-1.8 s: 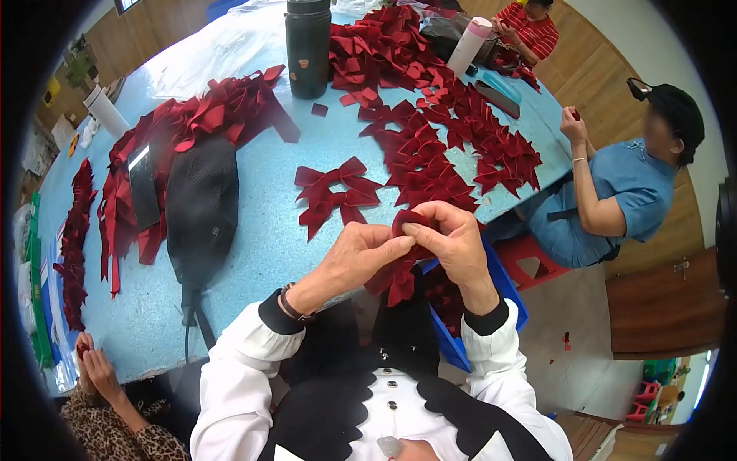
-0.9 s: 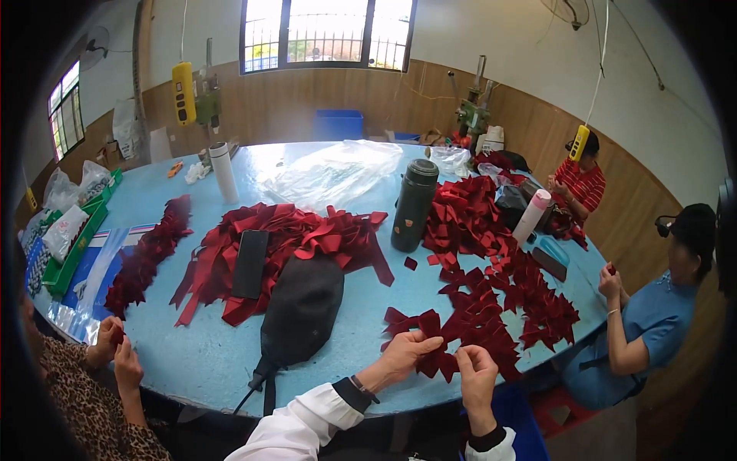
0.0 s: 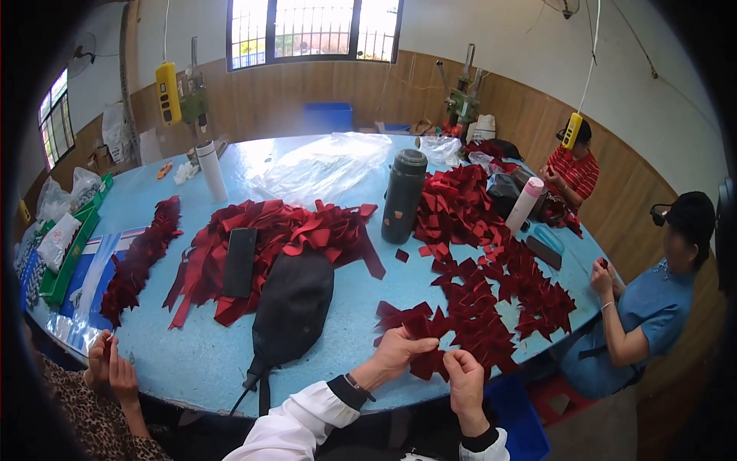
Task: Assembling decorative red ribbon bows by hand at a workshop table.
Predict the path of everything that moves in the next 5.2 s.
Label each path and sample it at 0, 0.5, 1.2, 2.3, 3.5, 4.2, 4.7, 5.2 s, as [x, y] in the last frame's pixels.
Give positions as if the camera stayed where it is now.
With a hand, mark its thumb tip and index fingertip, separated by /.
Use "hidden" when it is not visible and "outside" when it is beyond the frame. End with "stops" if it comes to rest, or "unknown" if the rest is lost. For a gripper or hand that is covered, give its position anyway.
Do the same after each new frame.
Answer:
red ribbon bow: [428, 350] [431, 345] [415, 337] [430, 340] [452, 346] [454, 350] [440, 358] [442, 355]
left hand: [430, 342]/[434, 328] [429, 331]/[437, 333] [414, 332]/[419, 321] [430, 357]/[435, 335] [433, 361]/[436, 346] [434, 354]/[436, 347] [431, 350]/[429, 352] [432, 345]/[430, 348]
right hand: [447, 355]/[444, 354] [463, 362]/[459, 361] [453, 362]/[449, 364] [435, 346]/[434, 344] [448, 344]/[449, 352] [452, 349]/[451, 356] [445, 353]/[444, 370] [448, 351]/[443, 363]

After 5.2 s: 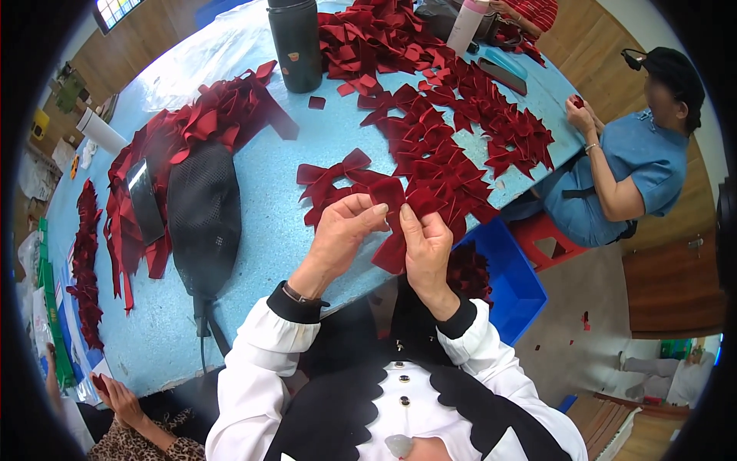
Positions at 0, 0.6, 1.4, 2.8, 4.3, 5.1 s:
red ribbon bow: [398, 217] [427, 227] [406, 225] [397, 232] [391, 228] [389, 216]
left hand: [382, 206]/[380, 211] [394, 218]/[393, 224] [386, 208]/[392, 193] [375, 212]/[377, 198] [374, 200]/[380, 202] [376, 203]/[382, 208]
right hand: [405, 209]/[404, 227] [424, 208]/[416, 229] [407, 212]/[402, 212] [404, 216]/[392, 218] [400, 213]/[397, 231] [406, 204]/[406, 230]

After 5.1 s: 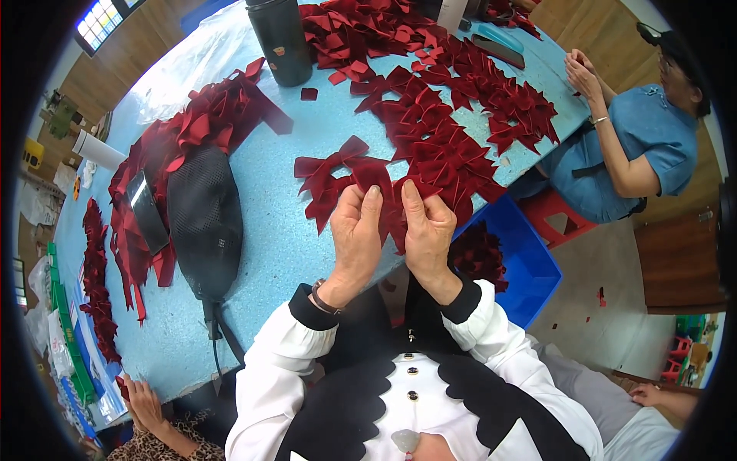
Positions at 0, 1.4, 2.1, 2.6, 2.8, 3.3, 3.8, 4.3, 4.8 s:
red ribbon bow: [391, 202] [381, 203] [395, 204] [391, 169] [392, 163] [372, 195] [380, 193] stops
left hand: [377, 189]/[383, 194] [356, 189]/[352, 177] [399, 193]/[397, 183] [375, 161]/[372, 166] [378, 161]/[375, 164] [364, 177]/[358, 176] [375, 180]/[374, 173] [378, 183]/[380, 175] [371, 179]/[379, 173]
right hand: [407, 188]/[410, 215] [382, 219]/[385, 224] [400, 205]/[402, 210] [395, 152]/[389, 150] [397, 148]/[395, 146] [375, 159]/[375, 165] [385, 169]/[381, 165] [395, 164]/[393, 166] [398, 174]/[390, 165]

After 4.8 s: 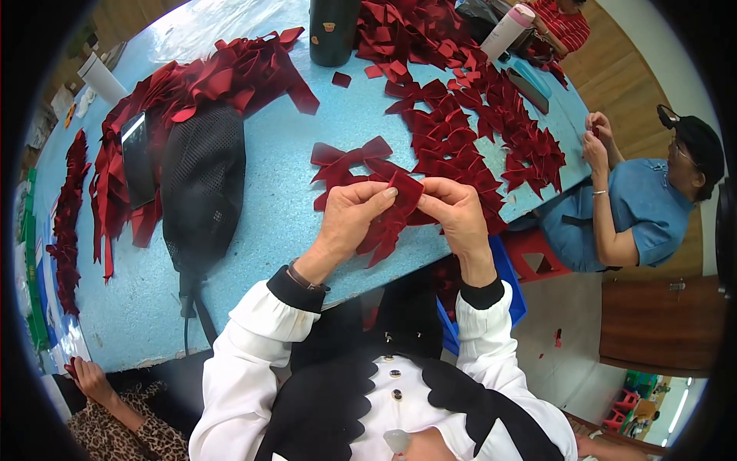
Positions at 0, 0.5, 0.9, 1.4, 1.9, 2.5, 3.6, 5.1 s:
left hand: [391, 192]/[399, 188] [391, 193]/[397, 188] [392, 194]/[399, 191] [393, 194]/[395, 187] [400, 207]/[400, 196] [395, 198]/[396, 194] [394, 201]/[399, 200] [387, 202]/[391, 200]
right hand: [419, 196]/[413, 184] [422, 195]/[417, 191] [413, 199]/[411, 192] [420, 199]/[413, 195] [424, 197]/[417, 193] [418, 204]/[414, 195] [421, 206]/[418, 201] [418, 207]/[412, 197]

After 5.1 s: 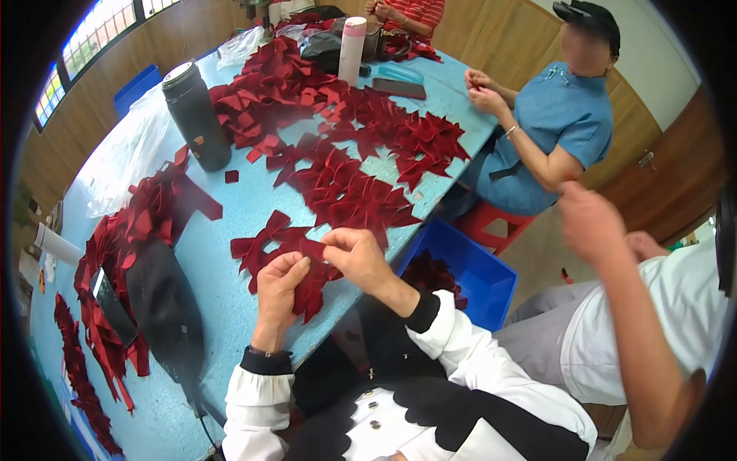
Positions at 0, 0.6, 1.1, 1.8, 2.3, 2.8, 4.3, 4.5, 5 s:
red ribbon bow: [312, 271] [319, 268] [318, 280] [316, 275] [315, 267] [316, 264] [323, 254] [322, 255] [313, 254]
left hand: [302, 261]/[305, 258] [307, 257]/[309, 255] [309, 263]/[311, 259] [315, 265]/[318, 265] [314, 265]/[319, 261] [315, 269]/[319, 264] [316, 249]/[321, 244] [316, 250]/[321, 246] [302, 243]/[313, 245]
right hand: [327, 253]/[320, 247] [336, 253]/[330, 245] [322, 251]/[323, 245] [322, 247]/[325, 243] [312, 247]/[324, 244] [316, 238]/[320, 241] [335, 233]/[335, 235] [323, 235]/[326, 238] [340, 244]/[339, 242]

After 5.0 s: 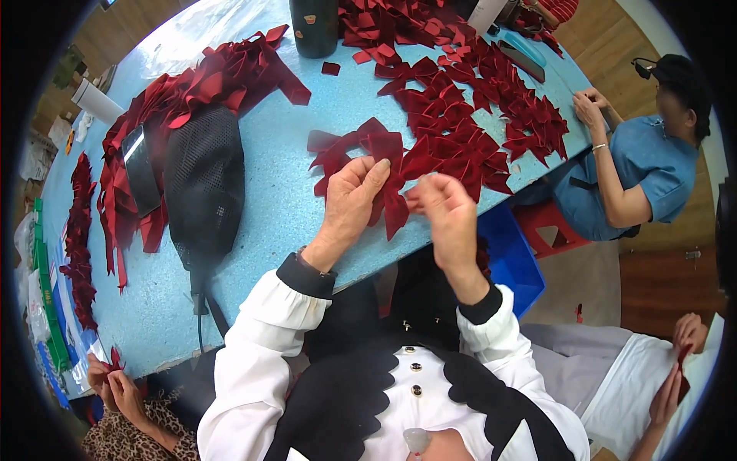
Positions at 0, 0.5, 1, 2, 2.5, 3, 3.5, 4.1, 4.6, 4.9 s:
red ribbon bow: [388, 179] [399, 173] [417, 169] [436, 173] [432, 174] [431, 172] [430, 179] [414, 198] [395, 179] [398, 190]
left hand: [382, 162]/[391, 170] [384, 168]/[397, 168] [399, 186]/[399, 160] [398, 183]/[400, 184] [399, 183]/[401, 186] [409, 194]/[406, 176] [405, 200]/[404, 185] [399, 195]/[399, 185] [392, 167]/[395, 160] [391, 167]/[397, 175]
right hand: [423, 180]/[420, 177] [402, 183]/[402, 185] [412, 175]/[414, 186] [431, 171]/[433, 191] [429, 171]/[432, 187] [428, 171]/[429, 184] [429, 177]/[430, 189] [418, 181]/[416, 183] [405, 170]/[404, 170] [427, 178]/[424, 178]

